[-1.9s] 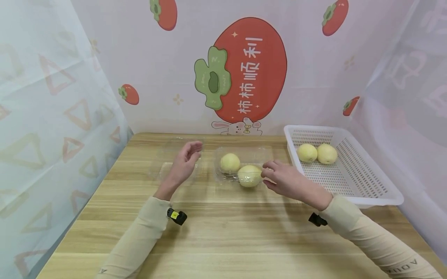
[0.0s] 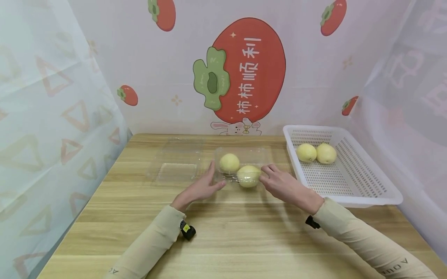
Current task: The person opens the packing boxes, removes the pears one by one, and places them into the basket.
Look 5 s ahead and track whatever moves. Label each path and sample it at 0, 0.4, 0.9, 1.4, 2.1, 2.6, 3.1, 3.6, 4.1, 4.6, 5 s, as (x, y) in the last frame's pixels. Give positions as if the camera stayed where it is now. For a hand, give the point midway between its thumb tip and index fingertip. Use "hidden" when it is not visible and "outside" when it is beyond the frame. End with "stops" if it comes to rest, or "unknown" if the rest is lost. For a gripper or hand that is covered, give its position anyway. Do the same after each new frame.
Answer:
right hand: (264, 182) (263, 180) (261, 179) (260, 181) (261, 178) (265, 177) (271, 172) (270, 163) (264, 150) (262, 131) (259, 121)

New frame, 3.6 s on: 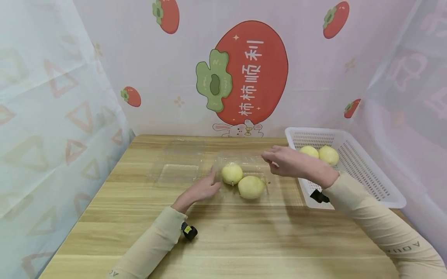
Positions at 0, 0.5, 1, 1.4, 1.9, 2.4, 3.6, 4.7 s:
right hand: (271, 165) (266, 152) (264, 132) (261, 123) (260, 116) (249, 122) (222, 174) (222, 180)

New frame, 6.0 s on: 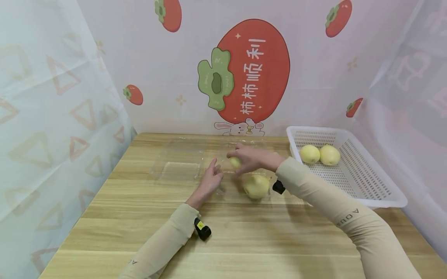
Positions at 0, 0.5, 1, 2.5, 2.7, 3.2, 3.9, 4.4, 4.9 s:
yellow pear: (239, 162) (259, 145) (283, 138) (332, 160) (335, 163) (337, 168) (335, 171) stops
right hand: (228, 166) (248, 149) (273, 139) (321, 160) (323, 162) (324, 166) (325, 163) (316, 154) (304, 151)

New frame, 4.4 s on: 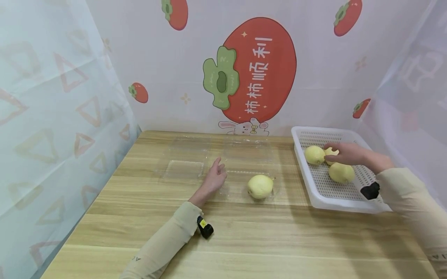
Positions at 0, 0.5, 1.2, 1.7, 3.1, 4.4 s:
right hand: (321, 155) (310, 151) (286, 160) (270, 166) (243, 184) (242, 181)

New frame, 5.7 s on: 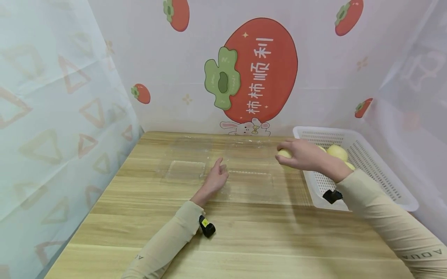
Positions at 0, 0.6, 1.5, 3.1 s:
yellow pear: (287, 157) (305, 148) (319, 157) hidden
right hand: (274, 155) (292, 145) (307, 153) unknown

